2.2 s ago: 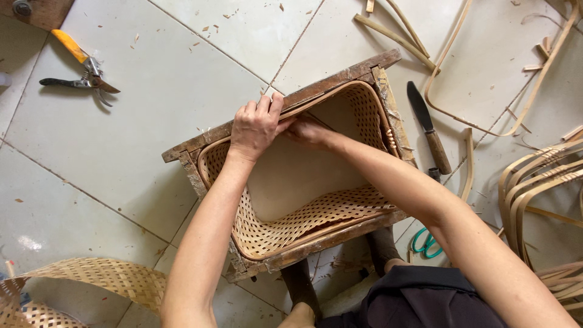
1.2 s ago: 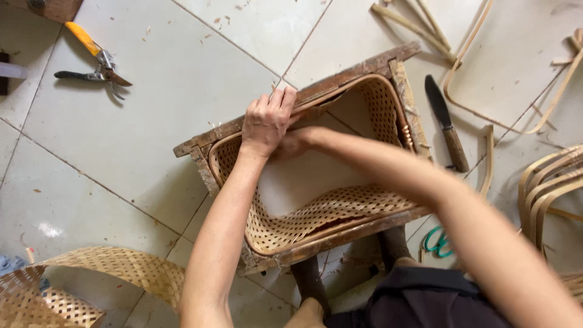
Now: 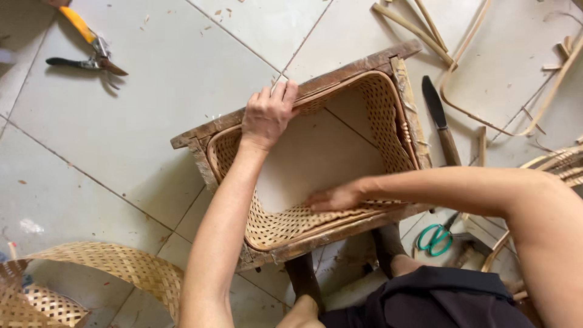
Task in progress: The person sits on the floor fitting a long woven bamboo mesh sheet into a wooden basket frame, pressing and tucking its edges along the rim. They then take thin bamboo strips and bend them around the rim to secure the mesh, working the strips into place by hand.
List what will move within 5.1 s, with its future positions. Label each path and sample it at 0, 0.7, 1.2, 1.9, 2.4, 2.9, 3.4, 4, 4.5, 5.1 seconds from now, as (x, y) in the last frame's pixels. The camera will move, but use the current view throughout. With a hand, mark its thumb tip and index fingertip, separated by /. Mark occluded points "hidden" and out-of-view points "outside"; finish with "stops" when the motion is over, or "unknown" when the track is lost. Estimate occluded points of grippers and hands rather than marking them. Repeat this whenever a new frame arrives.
woven bamboo mesh sheet: (305, 219) (340, 212) (340, 212) (340, 212) (340, 212) (340, 212) (340, 212) (340, 212) (335, 212) (332, 211)
thin bamboo strip hoop: (487, 125) (487, 125) (471, 154) (344, 135) (307, 123) (360, 202) (336, 109) (338, 103) (311, 115) (301, 114)
left hand: (296, 106)/(289, 81) (313, 137)/(296, 90) (313, 117)/(329, 92) (361, 197)/(367, 185) (355, 200)/(360, 189) (331, 201)/(336, 194) (343, 175)/(348, 162) (285, 143)/(284, 130) (278, 133)/(280, 129) (271, 118)/(272, 128)
right hand: (308, 208)/(301, 199) (445, 90)/(454, 81) (393, 165)/(389, 162) (421, 29)/(398, 18) (333, 111)/(330, 108) (337, 91)/(342, 84) (377, 113)/(378, 100) (387, 100)/(374, 90) (396, 132)/(383, 107) (350, 172)/(353, 169)

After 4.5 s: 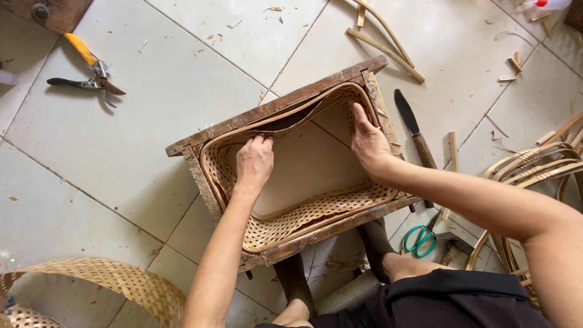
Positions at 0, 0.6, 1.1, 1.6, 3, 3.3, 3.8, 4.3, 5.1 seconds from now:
woven bamboo mesh sheet: (319, 208) (317, 208) (304, 218) (312, 212) (315, 217) (307, 217) (313, 207) (308, 212) (307, 214)
thin bamboo strip hoop: (296, 127) (287, 125) (295, 208) (294, 189) (301, 208) (308, 202) hidden hidden hidden
left hand: (266, 145)/(269, 142) (260, 131)/(261, 141) (262, 223)/(257, 207) (264, 207)/(261, 209) (267, 225)/(288, 219) (277, 189)/(293, 191) (269, 122)/(268, 111) (306, 240)/(305, 233) (316, 245)/(310, 227)
right hand: (374, 140)/(361, 119) (335, 179)/(338, 177) (310, 203)/(316, 201) (304, 185)/(301, 177) (321, 204)/(317, 208) (321, 198)/(325, 201) (296, 112)/(288, 103) (330, 232)/(321, 224) (333, 233)/(318, 223)

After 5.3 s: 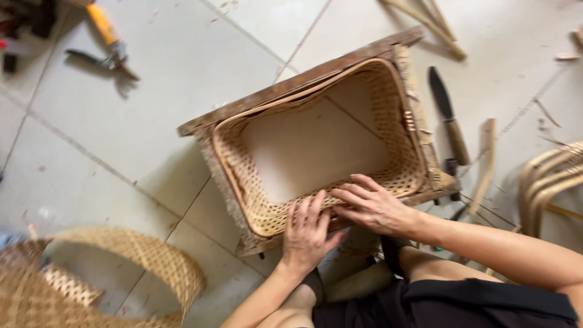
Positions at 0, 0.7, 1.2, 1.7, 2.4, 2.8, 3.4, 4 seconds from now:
left hand: (340, 233)/(325, 208) (336, 228)/(327, 209) (333, 232)/(327, 212) (304, 193)/(304, 181) (252, 121)/(252, 118) (261, 125)/(263, 116) (264, 110)/(258, 95) (306, 110)/(276, 85)
right hand: (352, 219)/(336, 205) (340, 219)/(340, 207) (342, 221)/(340, 211) (335, 178)/(322, 168) (311, 108)/(304, 97) (309, 107)/(308, 99) (308, 92)/(292, 71) (307, 135)/(303, 126)

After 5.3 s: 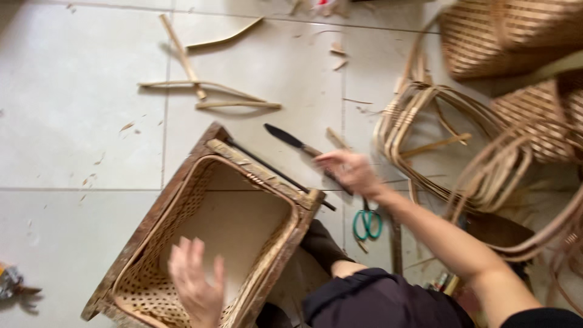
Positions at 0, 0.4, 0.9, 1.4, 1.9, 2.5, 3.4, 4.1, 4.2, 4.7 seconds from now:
thin bamboo strip hoop: hidden hidden hidden hidden (407, 161) (409, 157) (477, 137) (212, 178) (209, 181) (207, 196)
left hand: (220, 257)/(196, 242) (230, 283)/(231, 277) (227, 289)/(227, 280) (229, 303)/(226, 284) (234, 305)/(231, 286) (234, 299)/(231, 283) (236, 287)/(235, 278) (224, 291)/(217, 283) (223, 290)/(217, 283) (240, 296)/(214, 292)
right hand: (330, 169)/(319, 161) (444, 193)/(443, 185) (414, 178)/(419, 174) (428, 171)/(434, 162) (413, 174)/(416, 167) (416, 169)/(421, 165) (429, 121)/(428, 115) (264, 248)/(240, 251) (262, 251)/(240, 255) (242, 269)/(234, 269)

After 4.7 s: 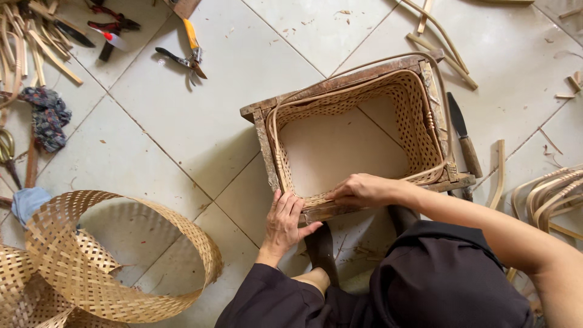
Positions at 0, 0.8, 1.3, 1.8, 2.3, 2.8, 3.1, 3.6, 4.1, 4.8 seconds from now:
thin bamboo strip hoop: (360, 128) (359, 132) (366, 130) (367, 131) (363, 134) (358, 135) (355, 138) (345, 133) (350, 138) (345, 140)
left hand: (316, 219)/(301, 199) (312, 225)/(303, 206) (320, 225)/(306, 208) (305, 216)/(304, 209) (318, 222)/(304, 208) (308, 225)/(303, 212) (314, 222)/(304, 213) (313, 229)/(304, 213) (317, 229)/(302, 214) (317, 223)/(297, 211)
right hand: (337, 202)/(328, 197) (272, 156)/(282, 150) (283, 156)/(288, 152) (278, 161)/(287, 153) (334, 209)/(328, 205) (349, 188)/(343, 181) (439, 96)/(454, 92) (423, 72)/(421, 78) (424, 106)/(438, 104) (434, 194)/(424, 180)

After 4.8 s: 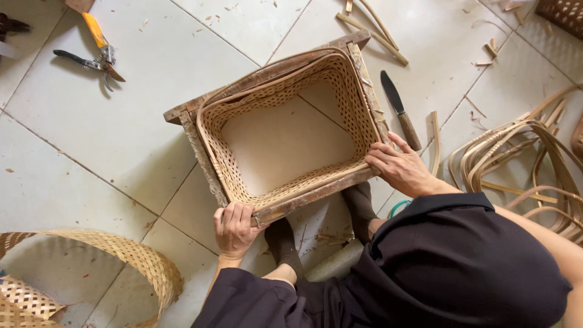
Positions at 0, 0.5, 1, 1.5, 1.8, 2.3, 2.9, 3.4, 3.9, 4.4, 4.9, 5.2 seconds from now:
thin bamboo strip hoop: (287, 128) (293, 128) (290, 126) (291, 124) (291, 122) (292, 122) (292, 121) (290, 122) (299, 122) (293, 127) stops
left hand: (271, 217)/(250, 208) (272, 218)/(251, 208) (273, 220)/(256, 207) (274, 214)/(256, 202) (277, 212)/(257, 200) (274, 210)/(257, 200) (274, 207)/(257, 196) (275, 215)/(259, 199) (278, 218)/(260, 206) (276, 225)/(261, 210) (271, 227)/(260, 210) (281, 209)/(261, 196)
right hand: (377, 169)/(367, 157) (324, 181)/(321, 178) (380, 177)/(362, 154) (379, 165)/(367, 154) (385, 156)/(380, 154) (382, 162)/(371, 148) (371, 169)/(377, 153) (228, 165)/(237, 140) (226, 159)/(227, 152) (219, 153)/(225, 148) (279, 84)/(276, 83) (285, 101)/(283, 97)

